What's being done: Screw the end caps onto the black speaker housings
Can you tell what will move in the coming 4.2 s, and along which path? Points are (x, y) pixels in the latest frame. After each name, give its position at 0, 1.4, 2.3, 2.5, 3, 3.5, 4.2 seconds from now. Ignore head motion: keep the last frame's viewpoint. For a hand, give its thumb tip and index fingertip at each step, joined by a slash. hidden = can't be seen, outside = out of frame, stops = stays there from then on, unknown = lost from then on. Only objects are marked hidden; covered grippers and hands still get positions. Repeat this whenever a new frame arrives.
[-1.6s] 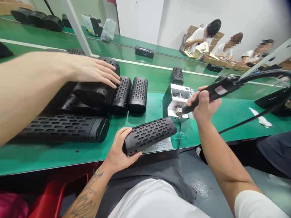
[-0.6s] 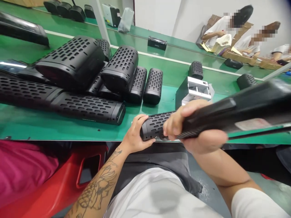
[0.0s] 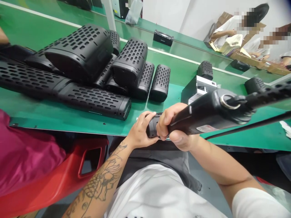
black electric screwdriver: (205, 114) (193, 124) (244, 91) (265, 92) (278, 114) (256, 114) (254, 86)
black speaker housing: (157, 126) (158, 125) (167, 133) (169, 124) (169, 121) stops
left hand: (158, 136)/(156, 111) (160, 136)/(156, 113) (159, 128)/(178, 127) (165, 130)/(168, 116) (164, 130)/(164, 113) (166, 130)/(165, 113) (166, 131)/(167, 111)
right hand: (164, 143)/(170, 129) (162, 148)/(165, 128) (238, 84)/(225, 89) (258, 88)/(238, 91) (268, 121)/(237, 110) (228, 122)/(219, 117) (244, 80)/(233, 86)

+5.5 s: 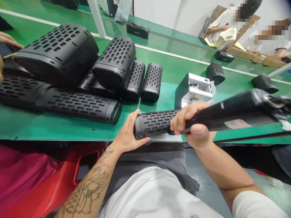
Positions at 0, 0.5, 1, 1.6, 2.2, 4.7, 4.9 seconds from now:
black electric screwdriver: (225, 114) (216, 117) (258, 79) (255, 92) (191, 117) outside (249, 81)
black speaker housing: (158, 124) (157, 124) (159, 125) (159, 125) (149, 126) (187, 60) (187, 60)
black speaker housing: (151, 27) (151, 27) (151, 27) (151, 27) (151, 27) (163, 36) (186, 2)
left hand: (147, 137)/(138, 109) (147, 137)/(138, 109) (146, 135)/(139, 112) (147, 136)/(140, 113) (150, 138)/(141, 112) (174, 29)/(164, 30) (185, 10)/outside
right hand: (193, 128)/(189, 121) (181, 133)/(180, 123) (245, 72)/(235, 75) (241, 85)/(228, 89) (157, 137)/(153, 119) outside/(269, 85) (242, 78)/(230, 82)

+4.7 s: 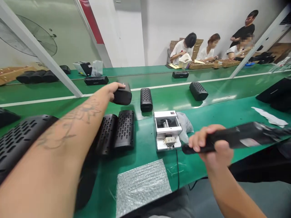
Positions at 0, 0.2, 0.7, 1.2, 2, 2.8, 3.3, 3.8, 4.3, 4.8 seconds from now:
black electric screwdriver: (227, 139) (193, 130) (189, 139) outside outside (187, 134) (188, 140) (189, 143) outside outside
black speaker housing: (121, 95) (123, 80) (145, 182) (143, 179) stops
left hand: (130, 85)/(124, 86) (120, 90)/(111, 74) (121, 205)/(143, 186) (126, 204)/(135, 178) (126, 205)/(135, 180) (128, 204)/(133, 183) (129, 206)/(114, 176) (131, 205)/(114, 178) (132, 205)/(115, 179) (134, 207)/(113, 180)
right hand: (221, 142)/(208, 135) (183, 135)/(182, 129) (174, 141)/(176, 134) outside/(180, 215) outside/(168, 214) (175, 135)/(178, 131) (176, 139)/(179, 134) (175, 143)/(179, 135) outside outside

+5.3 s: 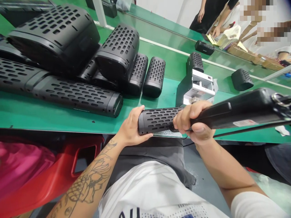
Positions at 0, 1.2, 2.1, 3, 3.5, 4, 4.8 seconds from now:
black electric screwdriver: (230, 113) (215, 104) (243, 85) (216, 111) (183, 113) (197, 124) (236, 87)
black speaker housing: (160, 121) (158, 119) (160, 116) (154, 120) (150, 121) (154, 125) (160, 131)
left hand: (150, 133)/(143, 106) (148, 131)/(143, 105) (147, 123)/(137, 97) (152, 133)/(145, 105) (154, 132)/(150, 106) unknown
right hand: (190, 128)/(192, 122) (177, 118)/(179, 110) (229, 79)/(223, 84) (180, 141)/(167, 107) (140, 148)/(151, 129) (169, 160)/(164, 130) (229, 79)/(221, 85)

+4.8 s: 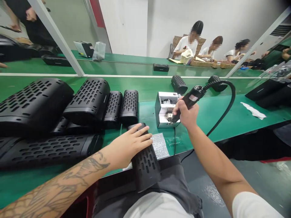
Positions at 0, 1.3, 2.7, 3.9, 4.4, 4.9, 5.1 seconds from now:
black electric screwdriver: (188, 103) (191, 125) (196, 108) (161, 144) (159, 147) (191, 99) (191, 103)
black speaker housing: (145, 159) (147, 144) (143, 147) (141, 148) (141, 148) (144, 147) (145, 148)
left hand: (132, 154)/(152, 145) (146, 154)/(142, 140) (133, 161)/(119, 137) (136, 162)/(119, 138) (136, 163)/(121, 137) (137, 162)/(118, 141) (136, 162)/(118, 141)
right hand: (178, 99)/(179, 102) (173, 133)/(176, 129) (186, 105)/(185, 105) (139, 164)/(144, 153) (136, 167)/(147, 153) (180, 97)/(182, 99) (179, 99)/(181, 102)

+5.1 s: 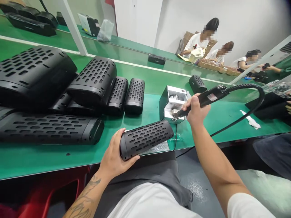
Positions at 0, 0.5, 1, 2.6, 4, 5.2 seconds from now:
black electric screwdriver: (203, 101) (220, 121) (149, 154) hidden (276, 119) (212, 131)
black speaker housing: (147, 139) (147, 139) (137, 143) (160, 61) (161, 79) (161, 79)
black speaker housing: (93, 81) (93, 81) (93, 81) (93, 81) (151, 126) (146, 135)
left hand: (136, 152)/(122, 129) (136, 153)/(125, 128) (139, 154)/(127, 127) (159, 73)/(148, 66) (142, 138)/(161, 108) (148, 146)/(163, 126)
right hand: (192, 94)/(192, 98) (232, 129)/(205, 110) (143, 190)/(129, 144) unknown

